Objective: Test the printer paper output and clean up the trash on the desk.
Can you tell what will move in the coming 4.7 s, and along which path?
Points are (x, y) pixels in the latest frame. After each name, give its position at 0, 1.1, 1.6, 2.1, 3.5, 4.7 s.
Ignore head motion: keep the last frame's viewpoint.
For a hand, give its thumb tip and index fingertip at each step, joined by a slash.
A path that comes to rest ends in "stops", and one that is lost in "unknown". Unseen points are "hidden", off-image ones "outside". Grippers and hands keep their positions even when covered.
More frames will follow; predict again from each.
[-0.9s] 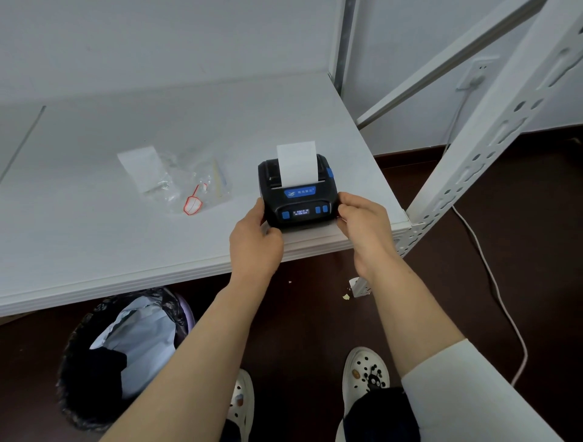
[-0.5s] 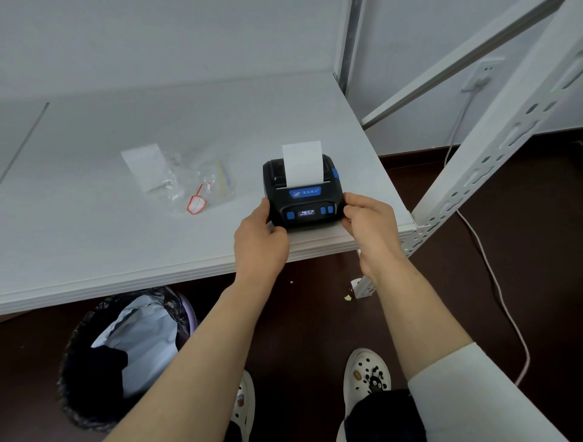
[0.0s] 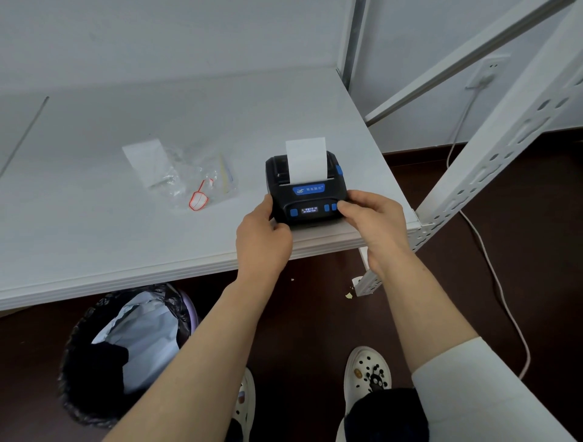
right hand: (338, 204)/(336, 190) (344, 206)/(338, 196) (345, 212)/(333, 198) stops

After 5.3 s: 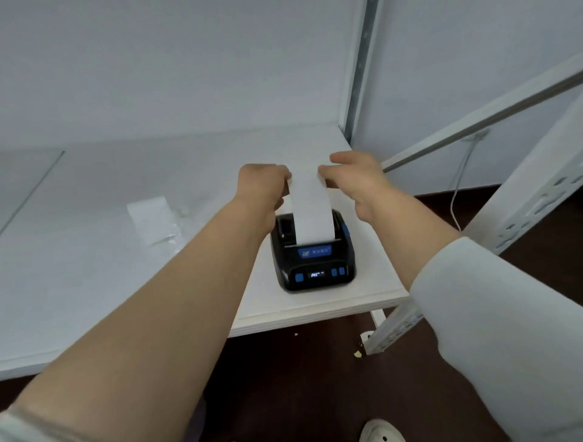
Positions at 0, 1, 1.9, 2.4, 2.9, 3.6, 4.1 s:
clear plastic bags with red tag: (180, 232) (180, 232) (165, 248) (22, 292) outside outside outside
white paper scrap: (152, 220) (152, 220) (152, 220) (152, 220) (151, 221) (19, 412) (118, 429)
left hand: (288, 183)/(285, 175) (246, 178)/(252, 156) (123, 263)/(119, 236) (132, 268)/(113, 241) (36, 286)/(5, 271) outside outside
right hand: (317, 169)/(331, 156) (326, 172)/(306, 160) (226, 251)/(221, 231) (148, 259)/(144, 254) (156, 218)/(145, 183) (29, 409)/(15, 395) (111, 425)/(115, 399)

